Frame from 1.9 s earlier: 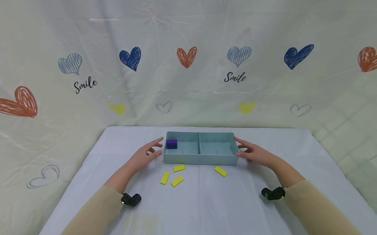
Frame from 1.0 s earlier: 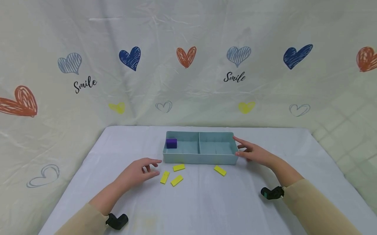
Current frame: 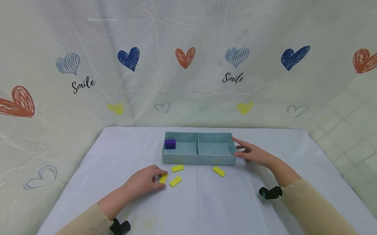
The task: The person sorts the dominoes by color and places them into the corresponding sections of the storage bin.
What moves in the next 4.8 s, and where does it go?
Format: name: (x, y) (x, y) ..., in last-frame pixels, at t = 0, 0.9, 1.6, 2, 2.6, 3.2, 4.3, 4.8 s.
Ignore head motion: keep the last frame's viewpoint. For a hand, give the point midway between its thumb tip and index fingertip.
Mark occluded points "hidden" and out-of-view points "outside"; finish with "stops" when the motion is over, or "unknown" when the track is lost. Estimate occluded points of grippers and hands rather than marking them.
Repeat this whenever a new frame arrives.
yellow domino: (163, 178) (164, 178) (164, 178) (163, 178) (164, 168) (176, 157) (217, 144) (222, 145)
left hand: (171, 181) (170, 182) (167, 181) (166, 181) (166, 173) (177, 161) (221, 146) (227, 146)

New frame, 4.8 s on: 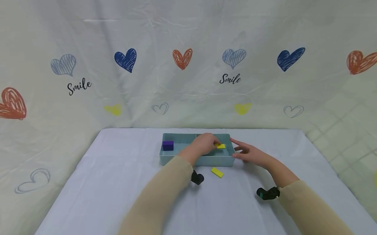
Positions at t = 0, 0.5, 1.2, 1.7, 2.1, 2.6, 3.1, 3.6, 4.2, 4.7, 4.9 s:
left hand: (224, 147) (225, 149) (228, 149) (228, 149) (231, 148) (232, 147) (228, 148) (207, 150) (185, 161) (176, 171) (175, 173)

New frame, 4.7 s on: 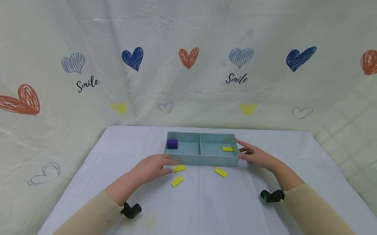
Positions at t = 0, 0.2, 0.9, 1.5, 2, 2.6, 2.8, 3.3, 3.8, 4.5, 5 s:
yellow domino: (180, 168) (180, 168) (180, 168) (180, 169) (180, 169) (180, 169) (180, 168) (182, 163) (191, 154) (214, 146) (225, 146)
left hand: (180, 170) (179, 172) (180, 172) (182, 172) (182, 172) (181, 172) (182, 170) (184, 167) (193, 158) (216, 150) (227, 149)

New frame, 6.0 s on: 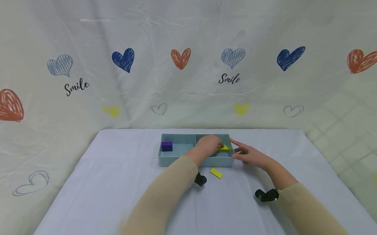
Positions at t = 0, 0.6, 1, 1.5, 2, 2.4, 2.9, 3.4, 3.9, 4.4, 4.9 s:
left hand: (227, 149) (227, 149) (227, 148) (226, 149) (226, 149) (227, 149) (227, 149) (228, 150) (228, 146) (224, 144) (216, 146)

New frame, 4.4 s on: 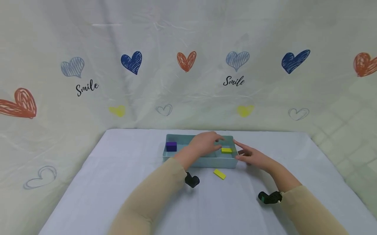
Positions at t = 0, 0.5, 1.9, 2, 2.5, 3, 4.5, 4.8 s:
yellow domino: hidden (177, 183) (177, 183) (177, 183) (177, 184) (177, 184) (178, 179) (180, 174)
left hand: (228, 145) (220, 147) (187, 174) (185, 177) (181, 186) (181, 188) (181, 182) (183, 178)

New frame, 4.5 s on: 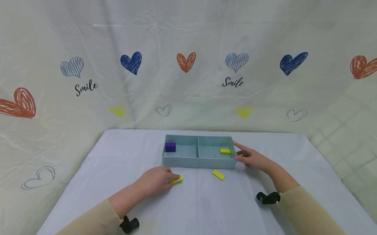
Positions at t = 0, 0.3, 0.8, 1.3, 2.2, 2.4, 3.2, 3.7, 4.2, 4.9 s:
yellow domino: (177, 180) (179, 174) (186, 163) (203, 151) (222, 147) (223, 148) (226, 149) stops
left hand: (180, 182) (182, 178) (189, 167) (206, 155) (226, 149) (227, 150) (229, 150) stops

